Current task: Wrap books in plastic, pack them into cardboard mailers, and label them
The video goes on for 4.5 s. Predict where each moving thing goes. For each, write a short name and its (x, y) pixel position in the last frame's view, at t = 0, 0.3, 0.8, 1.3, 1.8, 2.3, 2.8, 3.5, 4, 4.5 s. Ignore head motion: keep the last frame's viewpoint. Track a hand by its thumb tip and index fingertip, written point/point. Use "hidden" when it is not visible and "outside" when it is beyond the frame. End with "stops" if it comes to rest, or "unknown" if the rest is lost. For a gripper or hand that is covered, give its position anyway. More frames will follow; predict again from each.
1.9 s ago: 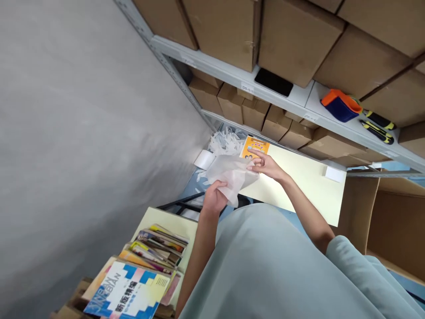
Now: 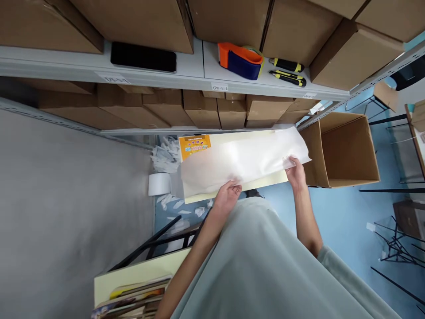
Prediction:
translucent plastic wrap sheet: (244, 161) (260, 156) (250, 163) (247, 165) (245, 164) (261, 176) stops
orange book: (196, 152) (196, 152) (196, 152) (196, 152) (196, 152) (195, 153) (200, 148) (247, 148) (277, 158) (276, 157)
left hand: (238, 183)/(231, 179) (243, 168)/(241, 169) (248, 174)/(243, 174) unknown
right hand: (290, 157)/(291, 156) (306, 156)/(307, 155) (298, 162)/(299, 162) (299, 158)/(300, 157) (240, 159)/(238, 157) (206, 170)/(203, 168) (207, 171)/(205, 168) (260, 152)/(249, 157) (286, 157)/(284, 158) (290, 157)/(287, 157)

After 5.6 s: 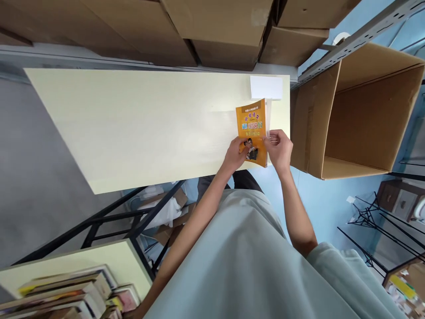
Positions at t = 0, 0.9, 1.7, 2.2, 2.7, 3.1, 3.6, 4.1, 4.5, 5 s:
translucent plastic wrap sheet: (166, 146) (152, 147) (153, 148) (149, 146) (146, 146) (146, 146) (146, 146) (146, 146) (146, 146) (141, 149)
orange book: (252, 132) (216, 136) (218, 137) (219, 137) (225, 136) stops
yellow and black utility knife: hidden hidden hidden hidden hidden hidden outside (227, 138) (233, 147) (225, 137)
right hand: (263, 136)/(266, 135) (231, 142)/(233, 135) (229, 134)/(234, 134) (226, 138)/(228, 135) (227, 16)/outside unknown

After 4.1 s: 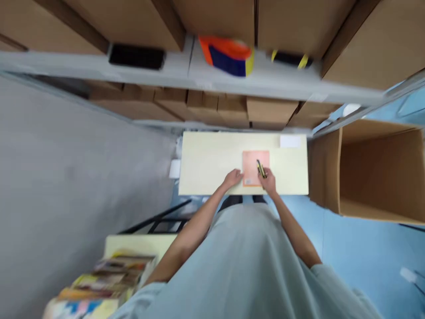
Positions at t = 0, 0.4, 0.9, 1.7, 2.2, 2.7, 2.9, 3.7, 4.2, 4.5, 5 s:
translucent plastic wrap sheet: (216, 170) (216, 170) (211, 172) (207, 166) (205, 166) (205, 165) (204, 166) (205, 164) (209, 172) stops
yellow and black utility knife: (261, 169) (263, 176) (258, 169) (242, 163) (240, 161) (240, 170) (241, 176) (242, 194) (278, 185) (295, 168) (294, 170)
left hand: (240, 176)/(240, 175) (246, 175)/(244, 174) (241, 174)/(243, 173) (237, 158)/(235, 159) (238, 157)/(235, 158) (239, 157)/(235, 159) (238, 157)/(235, 159) (240, 156)/(235, 160) (239, 176)/(240, 173) (242, 176)/(243, 173) (250, 177)/(248, 173)
right hand: (258, 174)/(260, 171) (259, 181)/(263, 177) (255, 174)/(260, 168) (244, 168)/(247, 162) (244, 167)/(246, 157) (245, 177)/(246, 168) (246, 183)/(246, 174) (248, 204)/(247, 194) (278, 189)/(284, 185) (293, 172)/(297, 171) (279, 167)/(281, 164)

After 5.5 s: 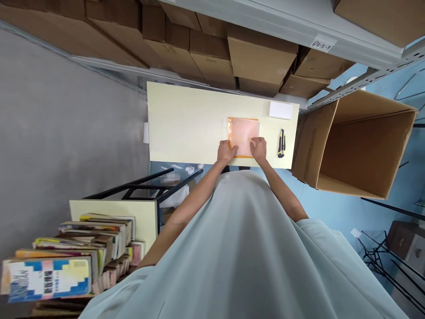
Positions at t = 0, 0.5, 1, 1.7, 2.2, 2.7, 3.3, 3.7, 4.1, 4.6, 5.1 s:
orange book: (243, 137) (244, 137) (243, 138) (256, 140) (253, 138) (238, 132) (222, 127) (218, 125) (210, 110) (205, 131) (209, 133)
left hand: (236, 146)/(231, 142) (233, 147)/(233, 147) (231, 147)/(232, 147) (222, 153)/(221, 139) (228, 144)/(227, 136) (215, 134)/(225, 132) (200, 125)/(202, 122) (193, 121)/(197, 123) (209, 134)/(218, 130) (181, 123)/(195, 126) (184, 135)/(197, 133)
right hand: (253, 142)/(251, 139) (253, 141)/(257, 138) (249, 139)/(251, 140) (262, 142)/(264, 143) (257, 142)/(260, 141) (249, 142)/(252, 136) (232, 135)/(237, 130) (226, 130)/(235, 124) (193, 124)/(204, 116) (222, 129)/(222, 129) (232, 126)/(231, 126)

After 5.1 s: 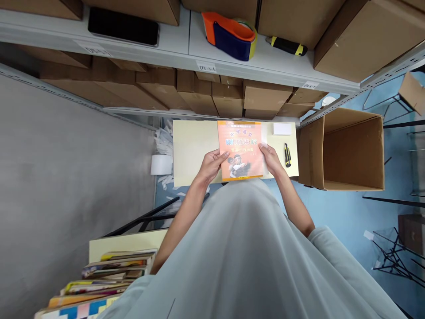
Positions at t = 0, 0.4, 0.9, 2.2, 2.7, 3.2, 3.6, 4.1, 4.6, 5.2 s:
orange book: (240, 151) (238, 149) (234, 153) (182, 160) (187, 142) stops
left hand: (230, 153)/(232, 152) (232, 153)/(231, 150) (229, 157)/(231, 153) (155, 164)/(168, 163) (171, 144)/(173, 145) (169, 145)/(169, 143) (146, 169)/(151, 165) outside outside outside
right hand: (259, 143)/(254, 143) (247, 149)/(262, 134) (248, 150)/(245, 142) (188, 158)/(192, 161) unknown

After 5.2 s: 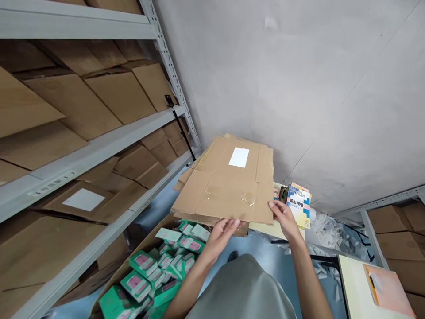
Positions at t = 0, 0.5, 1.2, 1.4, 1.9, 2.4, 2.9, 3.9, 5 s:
folding cardboard mailer with white label: (229, 180) (244, 174) (374, 265) (401, 318) outside outside outside outside outside
left hand: (240, 219)/(243, 223) (246, 222)/(247, 223) (387, 268)/(370, 254) outside/(404, 290) outside outside outside outside outside
right hand: (270, 202)/(266, 204) (292, 219)/(286, 218) outside outside outside outside outside outside outside

